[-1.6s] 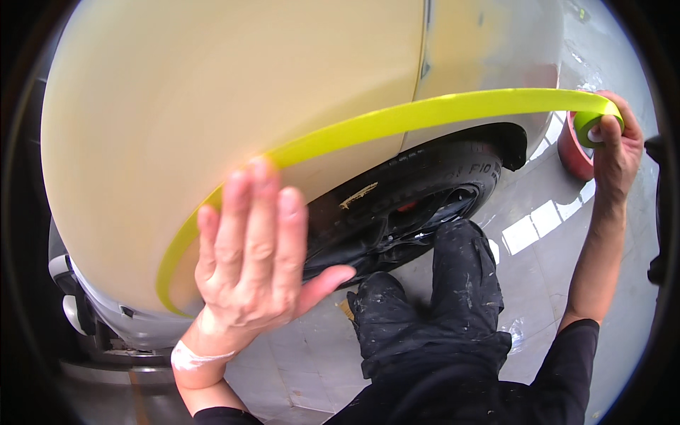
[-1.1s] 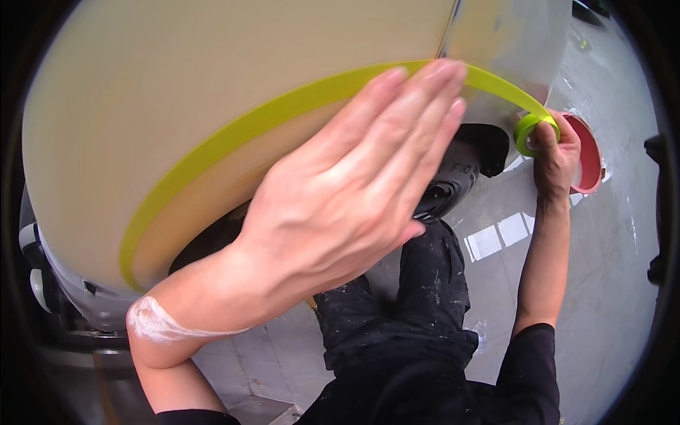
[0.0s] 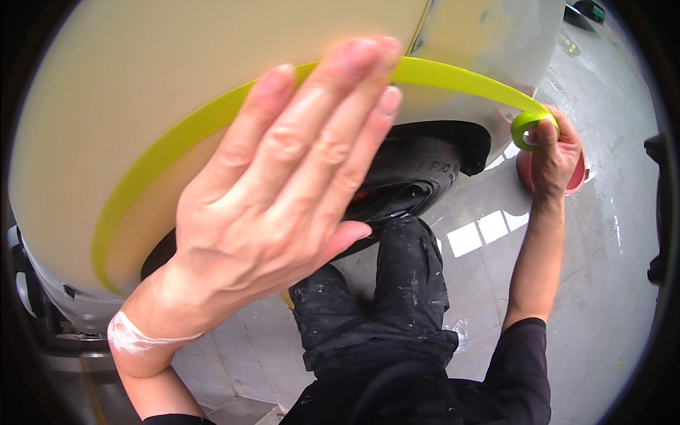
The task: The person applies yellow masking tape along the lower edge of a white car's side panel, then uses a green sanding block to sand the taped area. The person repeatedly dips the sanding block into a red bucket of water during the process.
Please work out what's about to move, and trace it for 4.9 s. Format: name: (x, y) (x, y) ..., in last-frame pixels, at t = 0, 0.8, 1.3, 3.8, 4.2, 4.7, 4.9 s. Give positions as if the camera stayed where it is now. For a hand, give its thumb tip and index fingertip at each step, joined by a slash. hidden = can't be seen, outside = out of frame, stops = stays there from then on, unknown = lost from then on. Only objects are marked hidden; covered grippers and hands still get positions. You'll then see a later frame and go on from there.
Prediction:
yellow masking tape roll: (531, 131) (539, 156) (558, 176) (603, 110) (579, 101) (550, 110) (535, 118)
yellow masking tape strip: (228, 108) (234, 79) (287, 64) (244, 120) (265, 109) (233, 116) (230, 113)
left hand: (365, 214)/(367, 86) (239, 233)/(170, 164) (287, 212)/(249, 115) (234, 263)/(167, 190) (263, 256)/(189, 164) (318, 236)/(272, 117) (392, 213)/(373, 88)
right hand: (544, 120)/(533, 102) (560, 153)/(553, 134) (547, 156)/(558, 139) (622, 104)/(606, 84) (604, 89)/(582, 72) (574, 98)/(554, 82) (558, 104)/(539, 91)

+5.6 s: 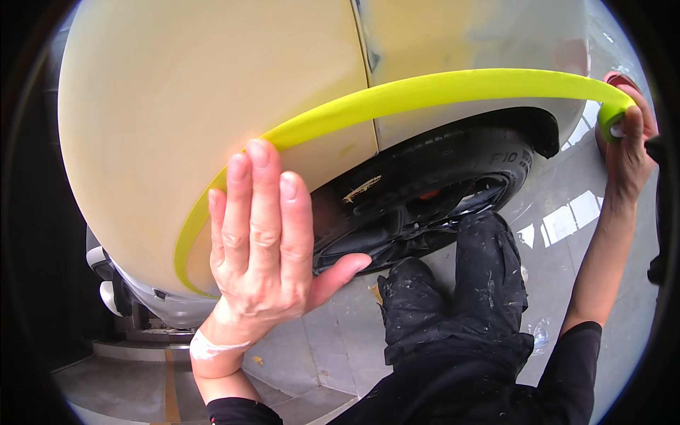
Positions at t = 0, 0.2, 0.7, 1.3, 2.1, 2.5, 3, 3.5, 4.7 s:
yellow masking tape roll: (613, 120) (599, 104) (592, 101) (578, 233) (524, 251) (526, 249) (547, 241) (443, 283) (437, 297)
yellow masking tape strip: (324, 119) (331, 110) (309, 122) (271, 130) (275, 138) stops
left hand: (361, 252)/(280, 163) (374, 242)/(305, 144) (455, 201)/(475, 85) (478, 185)/(494, 68) (278, 252)/(198, 239) (246, 271)/(194, 280) (241, 285)/(210, 294) (367, 304)/(390, 270) (436, 295)/(442, 285)
right hand: (630, 113)/(616, 85) (617, 89)/(598, 65) (612, 82)/(595, 62) (584, 231)/(589, 224) (522, 246)/(527, 247) (523, 243)/(526, 245) (550, 230)/(551, 237) (424, 321)/(434, 315) (420, 321)/(422, 304)

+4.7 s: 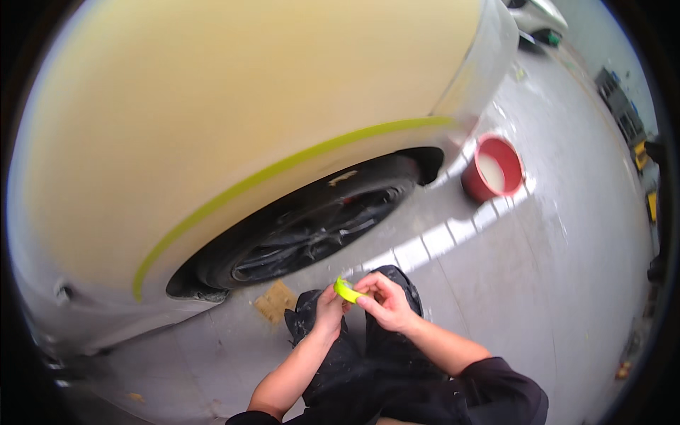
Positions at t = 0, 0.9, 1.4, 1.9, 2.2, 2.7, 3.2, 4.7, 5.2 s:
yellow masking tape roll: (346, 291) (490, 258) outside outside hidden hidden hidden hidden hidden
red bucket: (493, 169) (493, 169) (493, 169) (493, 169) (493, 169) (488, 166) (463, 210) (420, 294) (420, 294)
green and black sanding block: hidden (517, 140) (517, 140) (517, 140) (517, 140) hidden hidden (430, 281) (450, 291)
white-backed sanding disc: hidden (390, 282) (390, 282) (390, 282) (390, 282) (390, 282) (390, 282) (356, 293) (353, 283)
left hand: (346, 289)/(347, 281) (402, 343)/(398, 338) (522, 338)/(499, 333) (493, 286)/(475, 290) (531, 295)/(519, 304) (543, 289)/(534, 296) (540, 301)/(533, 303) (421, 286)/(415, 297) (433, 307)/(431, 301)
right hand: (356, 299)/(354, 285) (504, 271)/(504, 253) outside (524, 61)/(517, 61) (512, 206)/(504, 191) (470, 193)/(472, 187) (457, 243)/(458, 240) (357, 277)/(353, 279) (420, 285)/(418, 285)

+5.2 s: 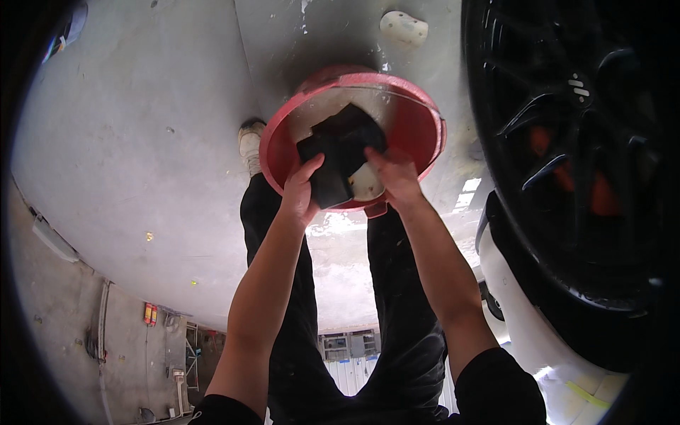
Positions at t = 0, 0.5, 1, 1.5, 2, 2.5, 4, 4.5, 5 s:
green and black sanding block: (324, 172) (325, 170) (320, 167) (340, 224) (332, 187) (338, 208) (327, 120) (634, 131) hidden
yellow sanding disc: hidden (341, 173) (354, 176) (301, 119) (301, 119) (301, 119) hidden hidden hidden
yellow sanding disc: hidden hidden hidden (372, 136) (332, 182) (342, 186) (331, 106) hidden hidden
black sandpaper sheet: (356, 130) (356, 114) (356, 114) (356, 114) (356, 114) (356, 114) hidden hidden hidden
left hand: (318, 153)/(324, 145) (302, 152)/(332, 142) (301, 155)/(311, 146) (315, 207)/(334, 198) (337, 191)/(315, 157) (325, 196)/(324, 160) (326, 92)/(328, 88) unknown
right hand: (373, 148)/(367, 139) (373, 156)/(381, 141) (390, 158)/(377, 151) (369, 127)/(378, 118) (341, 186)/(349, 187) (360, 167)/(361, 164) (373, 93)/(360, 83) unknown

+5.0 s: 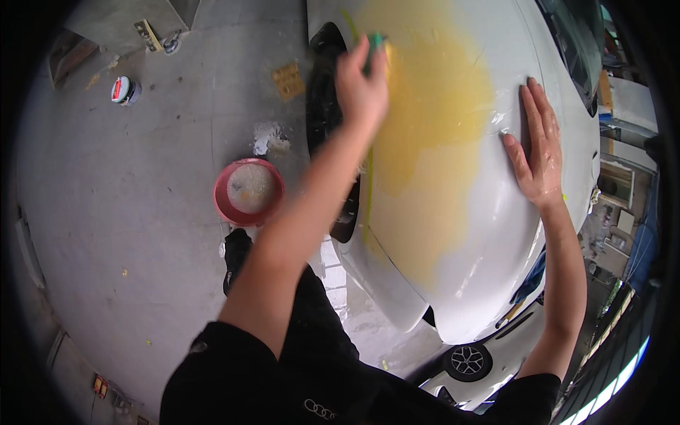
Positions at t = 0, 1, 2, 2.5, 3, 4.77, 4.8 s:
green and black sanding block: (375, 48) (376, 93) (372, 62) (375, 150) (360, 52) (391, 149) (387, 131)
yellow sanding disc: (388, 53) (394, 95) hidden hidden (377, 53) hidden hidden
left hand: (387, 56)/(369, 40) (388, 95)/(370, 64) (387, 77)/(372, 52) (392, 156)/(374, 120) (376, 68)/(362, 49) (404, 128)/(388, 95) (403, 138)/(387, 103)
right hand: (508, 135)/(527, 88) (517, 167)/(545, 107) (515, 159)/(544, 98) (516, 143)/(537, 88) stops

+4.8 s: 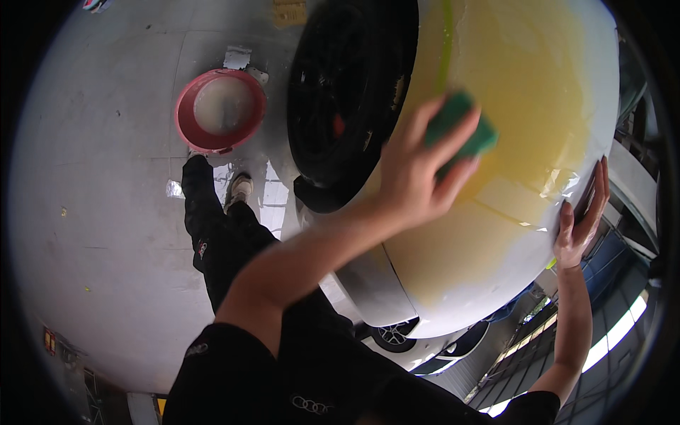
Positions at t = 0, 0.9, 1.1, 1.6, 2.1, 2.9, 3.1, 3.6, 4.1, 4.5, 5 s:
green and black sanding block: (459, 130) (456, 13) (427, 129) (463, 39) outside (487, 30) (452, 151) (471, 59) (437, 100) (423, 124) (387, 187)
yellow sanding disc: hidden (477, 27) (476, 20) (473, 3) outside hidden hidden hidden hidden hidden hidden
left hand: (473, 146)/(477, 100) (466, 44)/(456, 9) (437, 145)/(443, 101) (471, 70)/(470, 29) (464, 6)/outside (490, 76)/(486, 41) (458, 176)/(476, 135) (479, 97)/(479, 57) (443, 136)/(448, 95) (427, 150)/(435, 111) (397, 193)/(406, 161)

